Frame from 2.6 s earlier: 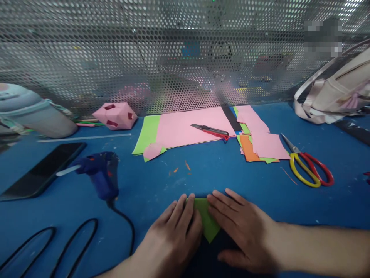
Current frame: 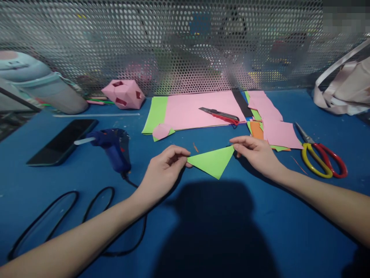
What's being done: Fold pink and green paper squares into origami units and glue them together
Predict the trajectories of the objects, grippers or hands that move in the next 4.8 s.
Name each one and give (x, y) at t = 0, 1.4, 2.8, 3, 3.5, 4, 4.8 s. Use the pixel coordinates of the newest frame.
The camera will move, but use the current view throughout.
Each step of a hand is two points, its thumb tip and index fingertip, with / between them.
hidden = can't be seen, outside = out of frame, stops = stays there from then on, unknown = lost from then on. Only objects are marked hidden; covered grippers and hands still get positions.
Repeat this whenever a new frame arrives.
green paper square: (214, 161) (215, 169) (214, 169) (214, 169) (214, 169) (216, 169) (218, 168)
left hand: (187, 157)/(189, 155) (194, 178)/(203, 173) (195, 182)/(202, 174) stops
right hand: (235, 145)/(230, 142) (228, 167)/(213, 162) (226, 170)/(213, 170) (227, 170)/(214, 171) (226, 170)/(214, 170) (226, 174)/(220, 175) (230, 178)/(227, 178)

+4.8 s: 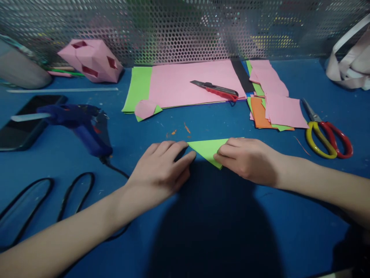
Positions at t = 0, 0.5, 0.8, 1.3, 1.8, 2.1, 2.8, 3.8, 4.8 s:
left hand: (187, 165)/(195, 156) (186, 165)/(194, 156) (186, 164)/(194, 156) (200, 174)/(206, 156) (211, 184)/(208, 159) (190, 151)/(196, 141) (190, 146)/(196, 143) (188, 143)/(194, 142) (195, 149)/(190, 149)
right hand: (225, 160)/(223, 161) (229, 161)/(228, 163) (230, 167)/(226, 162) (228, 171)/(225, 164) (229, 172)/(227, 164) (230, 171)/(226, 164) (231, 172)/(229, 166) (231, 171)/(228, 165) (232, 172)/(229, 168)

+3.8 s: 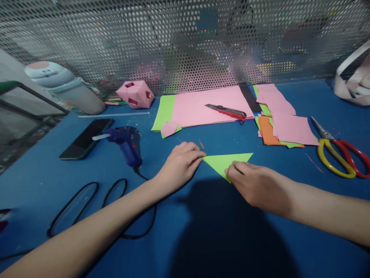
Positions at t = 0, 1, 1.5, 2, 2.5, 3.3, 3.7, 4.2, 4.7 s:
green paper square: (226, 164) (226, 164) (226, 164) (226, 163) (222, 167) (227, 166) (225, 163) (215, 170) (220, 164)
left hand: (203, 157)/(207, 157) (208, 163)/(203, 163) (210, 165)/(210, 154) (217, 187)/(217, 164) (223, 195)/(224, 169) (215, 183)/(219, 165) (205, 164)/(207, 148) (207, 164)/(199, 135) (206, 168)/(201, 134)
right hand: (241, 185)/(238, 179) (242, 186)/(239, 183) (242, 186)/(238, 182) (242, 185)/(238, 180) (235, 170)/(222, 160) (242, 170)/(235, 161) (239, 156)/(230, 155) (232, 160)/(227, 164) (236, 155)/(235, 154)

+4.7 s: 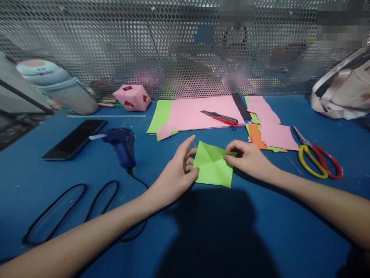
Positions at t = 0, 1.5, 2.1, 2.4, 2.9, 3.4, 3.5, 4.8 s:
green paper square: (213, 165) (216, 171) (216, 176) (218, 177) (219, 177) (219, 176) (219, 176) (213, 167)
left hand: (200, 170)/(196, 137) (197, 171)/(207, 154) (194, 174)/(209, 162) (196, 175)/(212, 171) (198, 176)/(213, 175) (194, 177)/(206, 175) (194, 177)/(207, 173) (193, 168)/(195, 146)
right hand: (228, 158)/(227, 157) (229, 160)/(222, 159) (230, 164)/(216, 163) (226, 166)/(216, 167) (227, 165)/(218, 167) (234, 163)/(231, 164) (235, 162)/(234, 164) (230, 153)/(226, 147)

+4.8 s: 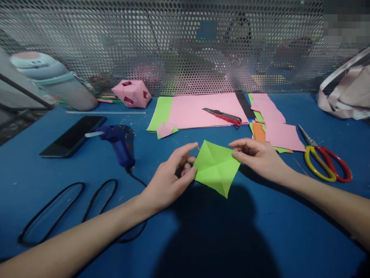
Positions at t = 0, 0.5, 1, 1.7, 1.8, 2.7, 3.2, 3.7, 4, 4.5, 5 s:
green paper square: (216, 168) (215, 164) (212, 163) (213, 162) (214, 161) (213, 166) (215, 171) (217, 169) (214, 178) stops
left hand: (194, 168)/(197, 145) (195, 170)/(201, 153) (194, 169)/(201, 154) (196, 170)/(204, 156) (197, 169)/(203, 155) (196, 166)/(201, 151) (194, 174)/(207, 163) (196, 173)/(205, 158) (196, 170)/(201, 155) (196, 175)/(205, 161) (200, 172)/(205, 162)
right hand: (234, 153)/(229, 147) (232, 158)/(230, 136) (234, 163)/(222, 160) stops

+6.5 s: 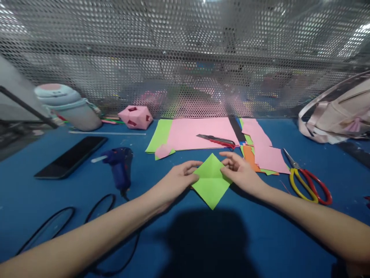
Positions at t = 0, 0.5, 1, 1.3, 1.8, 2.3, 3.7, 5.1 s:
green paper square: (212, 181) (213, 174) (213, 178) (214, 183) (214, 185) (207, 173) (207, 180) (206, 178)
left hand: (202, 176)/(206, 163) (202, 172)/(203, 164) (205, 177)/(208, 167) (207, 180)/(212, 169) (210, 177)/(213, 171) (203, 169)/(204, 161) (206, 176)/(206, 166) (201, 165)/(203, 163)
right hand: (222, 169)/(219, 155) (220, 170)/(218, 161) (219, 170)/(217, 170) (218, 171)/(217, 172) (218, 171)/(217, 173) (222, 162)/(220, 156) (218, 168)/(221, 168) (218, 167)/(220, 167)

